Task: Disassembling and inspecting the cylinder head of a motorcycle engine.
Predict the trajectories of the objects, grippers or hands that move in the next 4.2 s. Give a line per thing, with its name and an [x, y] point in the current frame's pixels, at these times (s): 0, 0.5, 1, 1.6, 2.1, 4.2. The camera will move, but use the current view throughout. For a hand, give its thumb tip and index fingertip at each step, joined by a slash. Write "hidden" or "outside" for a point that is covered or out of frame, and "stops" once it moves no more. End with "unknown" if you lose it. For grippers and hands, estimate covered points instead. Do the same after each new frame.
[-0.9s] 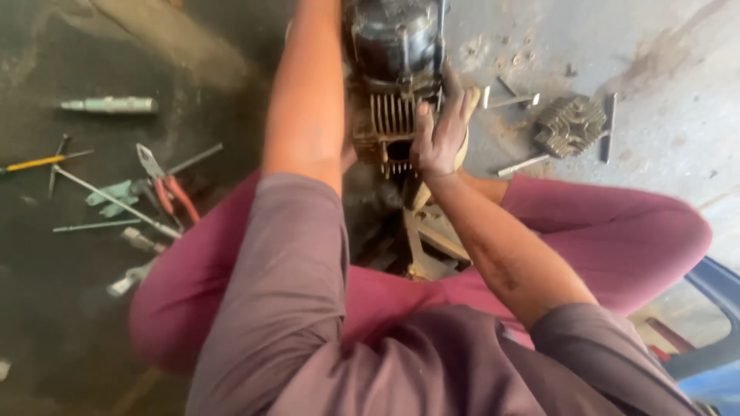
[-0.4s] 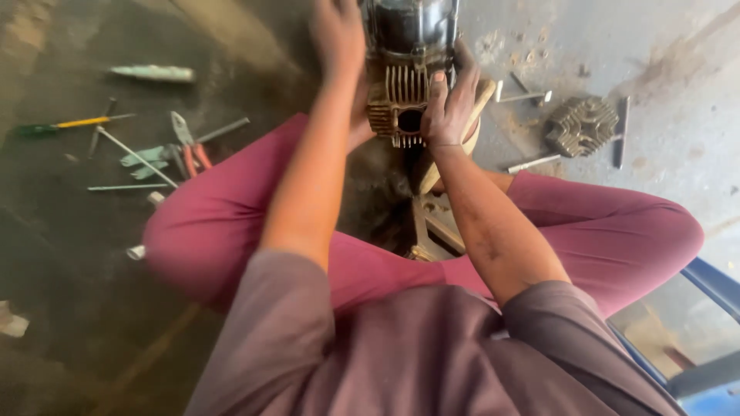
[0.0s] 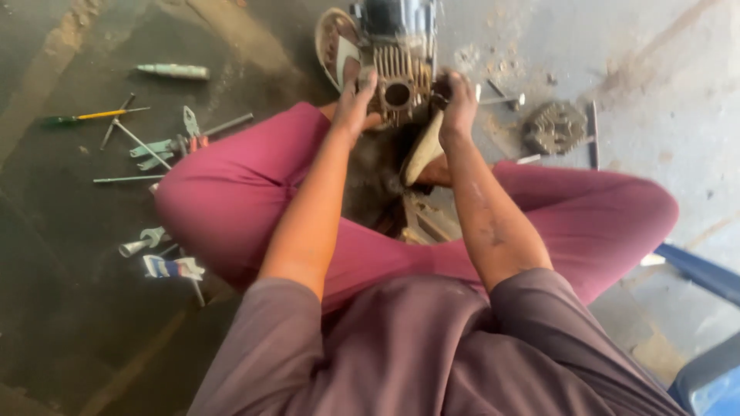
motorcycle engine with finned cylinder: [397, 52] [396, 53] [394, 55] [395, 52] [396, 48] [339, 5]
left hand: [373, 72]/[364, 73] [387, 88]/[370, 66] [386, 84]/[369, 63] [388, 75]/[364, 52] [390, 83]/[373, 61] [143, 285]/[102, 280]
right hand: [460, 71]/[451, 64] [414, 75]/[426, 63] [414, 78]/[426, 67] [413, 73]/[428, 61] [404, 83]/[427, 58] [537, 169]/[540, 159]

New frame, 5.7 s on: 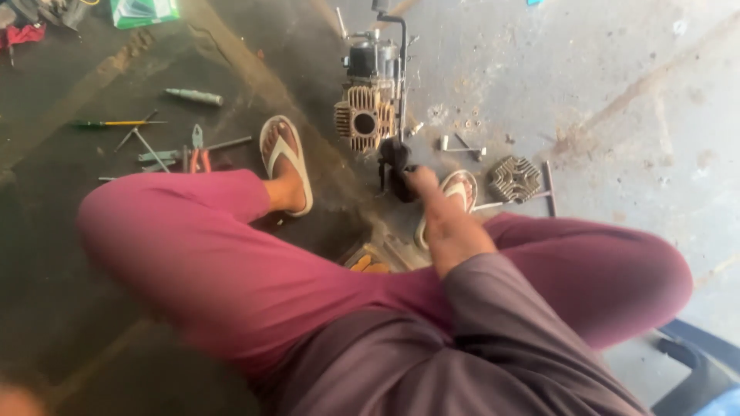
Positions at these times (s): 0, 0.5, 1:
dark greasy rag: [397, 169] [461, 149] [452, 219]
right hand: [409, 167]/[423, 164] [477, 142]/[449, 136] [456, 154]/[433, 155]

